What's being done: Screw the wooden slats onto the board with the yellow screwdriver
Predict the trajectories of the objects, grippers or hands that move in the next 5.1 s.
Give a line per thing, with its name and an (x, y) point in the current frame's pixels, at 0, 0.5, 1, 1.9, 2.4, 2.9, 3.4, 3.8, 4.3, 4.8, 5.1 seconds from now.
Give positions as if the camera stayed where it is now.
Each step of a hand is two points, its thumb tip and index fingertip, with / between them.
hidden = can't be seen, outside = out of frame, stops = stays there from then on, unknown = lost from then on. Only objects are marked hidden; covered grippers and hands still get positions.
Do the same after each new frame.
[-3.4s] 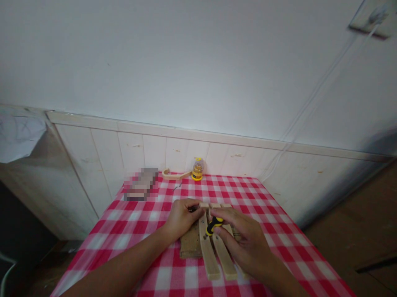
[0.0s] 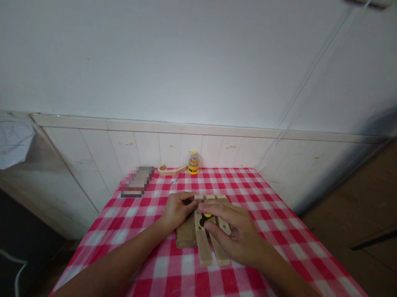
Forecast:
right hand: (207, 220)/(198, 210) (202, 223)/(201, 209) (211, 216)/(201, 206) (203, 220)/(210, 211) (207, 216)/(196, 206) (204, 215)/(196, 207) (202, 219)/(197, 209) (208, 219)/(196, 207) (203, 217)/(204, 206) (205, 217)/(200, 206) (209, 213)/(202, 204)

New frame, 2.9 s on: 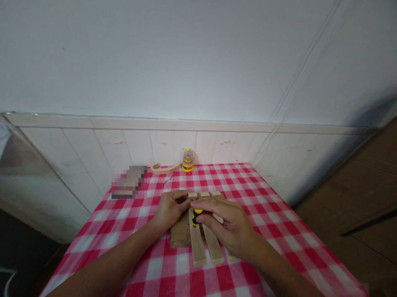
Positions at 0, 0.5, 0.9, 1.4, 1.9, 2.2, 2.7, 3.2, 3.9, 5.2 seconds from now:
yellow and black screwdriver: (197, 216) (198, 215) (197, 216) (199, 213) (199, 213) (199, 213) (200, 212) (217, 191) (205, 195) (197, 197)
right hand: (197, 213)/(187, 206) (194, 218)/(188, 207) (201, 217)/(188, 206) (196, 215)/(196, 204) (198, 215)/(192, 205) (202, 211)/(194, 202) (198, 214)/(197, 201) (221, 189)/(223, 176) (202, 194)/(198, 183) (192, 196)/(197, 190)

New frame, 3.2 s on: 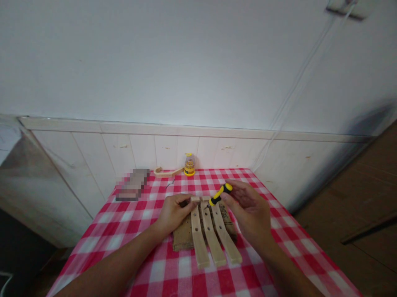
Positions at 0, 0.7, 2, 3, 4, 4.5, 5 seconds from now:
yellow and black screwdriver: (219, 196) (208, 199) (200, 201) stops
right hand: (223, 193)/(225, 182) (205, 198)/(202, 187) (195, 200)/(200, 195) (195, 200)/(193, 195) (199, 198)/(190, 196) (196, 198)/(196, 198) (195, 198)/(193, 194)

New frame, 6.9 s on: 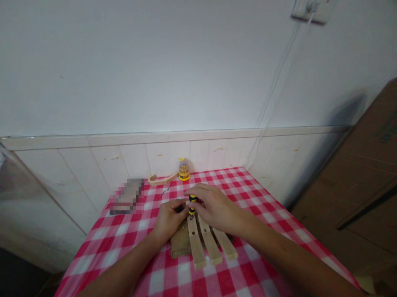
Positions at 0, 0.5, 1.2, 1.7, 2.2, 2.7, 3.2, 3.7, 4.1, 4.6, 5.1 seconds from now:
right hand: (191, 202)/(184, 202) (187, 203)/(187, 201) (190, 205)/(185, 200) (189, 206)/(187, 199) (193, 205)/(180, 201) (190, 206)/(186, 202) (190, 205)/(186, 196) (193, 202)/(183, 192) (191, 203)/(184, 193) (190, 203)/(188, 197) (192, 206)/(180, 195)

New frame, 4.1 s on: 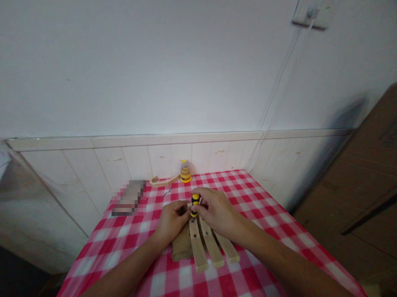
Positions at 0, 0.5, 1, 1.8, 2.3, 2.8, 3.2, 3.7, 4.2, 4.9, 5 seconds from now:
yellow and black screwdriver: (195, 205) (194, 205) (193, 207) (195, 206) (198, 217) (196, 220) (198, 220) (195, 221) (197, 221) (195, 223) (194, 222)
right hand: (193, 206)/(186, 196) (192, 205)/(190, 200) (194, 209)/(182, 197) (193, 209)/(190, 202) (197, 221)/(190, 206) (195, 225)/(184, 211) (193, 226)/(194, 215) (195, 224)/(181, 212) (194, 223)/(185, 217) (191, 225)/(180, 217) (195, 225)/(179, 214)

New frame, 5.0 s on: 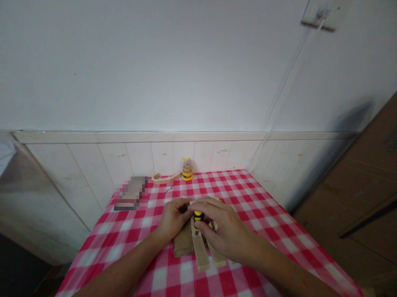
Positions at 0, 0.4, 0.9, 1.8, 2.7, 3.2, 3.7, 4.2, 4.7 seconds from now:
yellow and black screwdriver: (197, 219) (198, 220) (199, 219) (228, 199) (219, 204) (218, 204) (216, 204) (205, 205) (200, 205)
right hand: (198, 222)/(183, 211) (197, 223)/(188, 214) (195, 225)/(191, 212) (228, 196)/(227, 186) (220, 201)/(220, 190) (219, 200)/(219, 190) (218, 201)/(217, 190) (207, 203)/(202, 195) (201, 204)/(192, 196)

